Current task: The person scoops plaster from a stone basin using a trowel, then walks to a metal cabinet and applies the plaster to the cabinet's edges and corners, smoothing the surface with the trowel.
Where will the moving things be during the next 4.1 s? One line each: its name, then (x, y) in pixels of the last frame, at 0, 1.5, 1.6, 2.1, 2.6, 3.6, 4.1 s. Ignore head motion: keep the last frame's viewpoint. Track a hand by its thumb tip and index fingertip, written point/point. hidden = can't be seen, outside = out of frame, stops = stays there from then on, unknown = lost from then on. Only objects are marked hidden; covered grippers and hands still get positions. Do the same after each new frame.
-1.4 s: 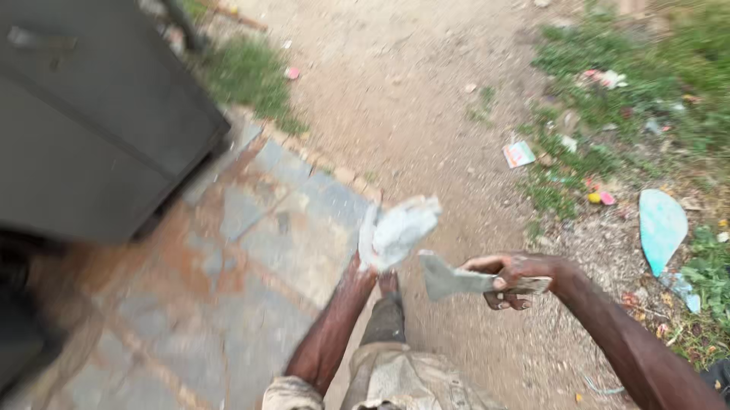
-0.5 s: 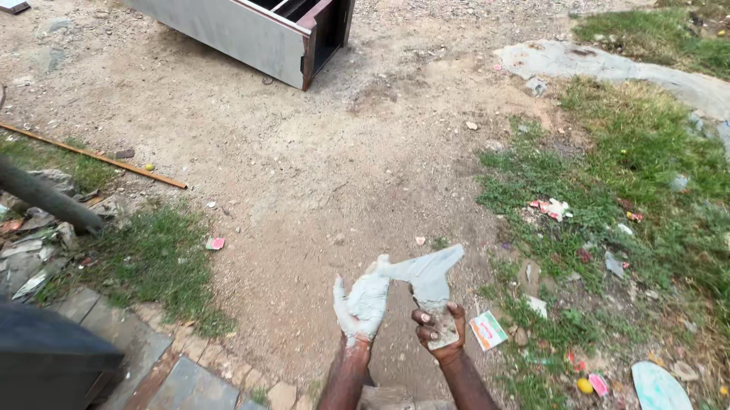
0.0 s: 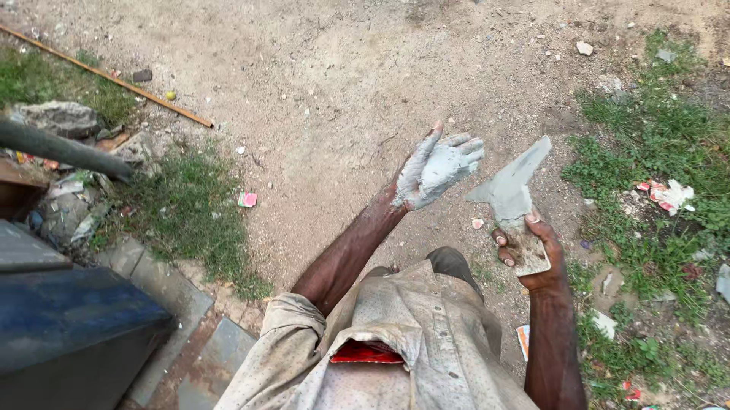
wide metal putty trowel: (513, 205) outside outside outside outside outside outside
lump of grey plaster: (443, 167) outside outside outside outside outside outside
left hand: (434, 122)/(470, 132) outside outside outside outside outside outside
right hand: (531, 221)/(513, 202) outside outside outside outside outside outside

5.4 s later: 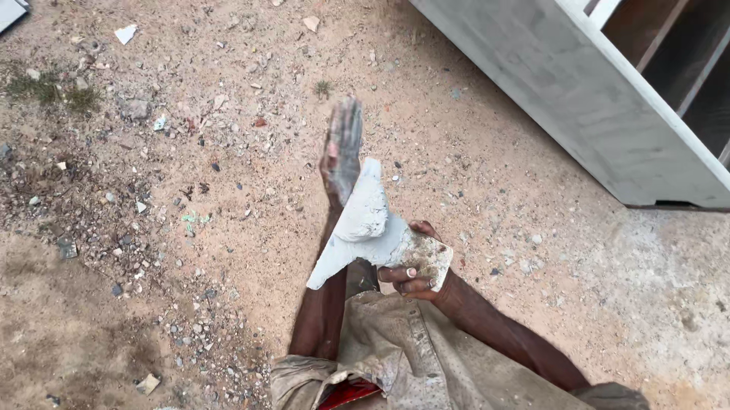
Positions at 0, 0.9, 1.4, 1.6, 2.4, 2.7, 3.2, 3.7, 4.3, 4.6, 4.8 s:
wide metal putty trowel: (382, 241) outside outside outside outside outside outside outside outside outside outside
lump of grey plaster: (364, 212) outside outside outside outside outside outside outside outside outside outside
left hand: (333, 142)/(342, 98) outside outside outside outside outside outside outside outside outside outside
right hand: (418, 216)/(383, 229) outside outside outside outside outside outside outside outside outside outside

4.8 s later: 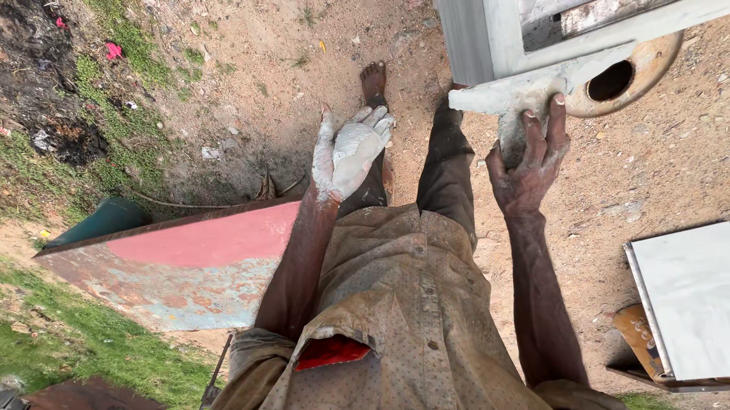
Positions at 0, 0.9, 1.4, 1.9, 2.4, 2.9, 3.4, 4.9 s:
wide metal putty trowel: (527, 102) (525, 99) (543, 55) (552, 18) (528, 25) (529, 38) (521, 10) outside
lump of grey plaster: (354, 154) (356, 128) (358, 119) (351, 98) (334, 92) (338, 86) (321, 84) (331, 75)
left hand: (324, 112)/(368, 110) (324, 84)/(374, 81) (322, 73)/(371, 70) (311, 49)/(368, 44) (296, 44)/(347, 38) (298, 33)/(351, 32) (282, 35)/(332, 30) (292, 23)/(344, 22)
right hand: (501, 143)/(529, 116) (513, 141)/(535, 105) (523, 130)/(548, 76) (543, 115)/(560, 45) (517, 117)/(537, 46) (503, 121)/(530, 55) (510, 100)/(532, 29) (564, 77)/(612, 1)

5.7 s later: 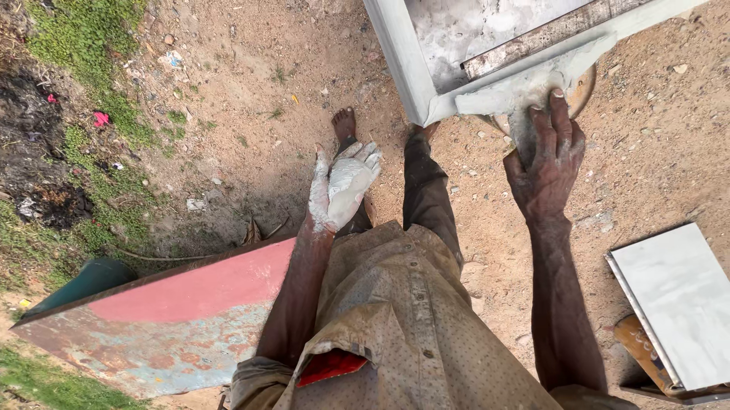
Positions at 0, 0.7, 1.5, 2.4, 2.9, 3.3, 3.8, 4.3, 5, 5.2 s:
wide metal putty trowel: (532, 93) (527, 88) (525, 89) (526, 88) (518, 92) (654, 94) (640, 64) (542, 157) (609, 177) (606, 188)
lump of grey plaster: (349, 186) (343, 174) (341, 171) (336, 168) (328, 176) (339, 161) (331, 160) (371, 145) (439, 125) (493, 138)
left hand: (316, 150)/(359, 144) (308, 139)/(350, 133) (304, 136)/(350, 129) (297, 134)/(344, 124) (291, 145)/(331, 137) (298, 126)/(343, 117) (288, 127)/(337, 112) (324, 89)/(399, 84) (384, 53)/(486, 37) (453, 65)/(565, 61)
right hand: (519, 154)/(537, 113) (531, 157)/(541, 99) (528, 160)/(540, 112) (532, 156)/(544, 107) (518, 172)/(524, 123) (627, 156)/(627, 114) (647, 89)/(619, 54) (564, 206)/(527, 151) (613, 228)/(573, 166) (618, 219)/(586, 175)

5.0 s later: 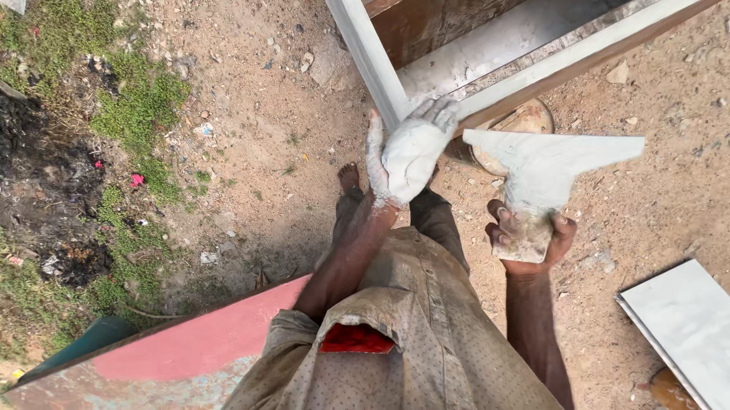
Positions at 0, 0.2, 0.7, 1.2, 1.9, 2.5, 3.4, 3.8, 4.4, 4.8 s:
wide metal putty trowel: (538, 182) (548, 198) (516, 208) (537, 106) (540, 104) (545, 102) (529, 146) (526, 84) (576, 96) (568, 71)
lump of grey plaster: (413, 154) (452, 160) (509, 129) (433, 202) (431, 206) (431, 198) (424, 199) (420, 195) (429, 186) (425, 199)
left hand: (372, 109)/(437, 96) (416, 113)/(490, 108) (498, 77)/(526, 81) (417, 168)/(446, 168) (412, 174)/(443, 175) (408, 167)/(442, 166) (399, 167)/(434, 165) (397, 163)/(431, 161) (412, 152)/(445, 154) (406, 167)/(437, 166)
right hand: (549, 219)/(514, 178) (562, 220)/(533, 190) (537, 227)/(518, 192) (530, 156)/(544, 112) (534, 155)/(548, 116) (540, 153)/(548, 109) (542, 172)/(540, 133) (541, 135)/(545, 88) (572, 140)/(585, 98) (549, 110)/(573, 71)

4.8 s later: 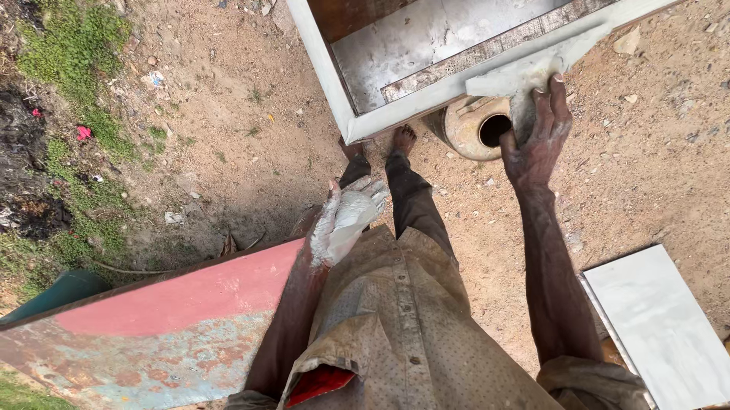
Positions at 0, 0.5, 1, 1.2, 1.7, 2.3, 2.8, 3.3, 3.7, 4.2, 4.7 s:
wide metal putty trowel: (532, 79) (541, 73) (551, 73) (540, 60) (541, 64) (537, 62) (563, 129) (684, 26) (481, 140) (433, 200) (630, 217)
lump of grey plaster: (352, 220) (379, 213) (380, 206) (376, 205) (371, 207) (374, 202) (385, 197) (381, 195) (352, 182) (400, 159) (518, 199)
left hand: (330, 184)/(371, 179) (356, 177)/(397, 176) (359, 170)/(400, 168) (351, 170)/(394, 167) (347, 175)/(387, 171) (349, 170)/(388, 165) (358, 162)/(398, 153) (351, 164)/(394, 155) (315, 153)/(361, 128) (345, 131)/(413, 88) (468, 152)/(568, 135)
right hand: (507, 121)/(536, 81) (530, 132)/(556, 82) (544, 143)/(563, 88) (543, 131)/(558, 69) (546, 134)/(558, 78) (539, 124)/(554, 69) (554, 172)/(560, 133) (691, 49)/(667, 20) (504, 164)/(466, 139) (446, 256)/(444, 205) (653, 244)/(612, 207)

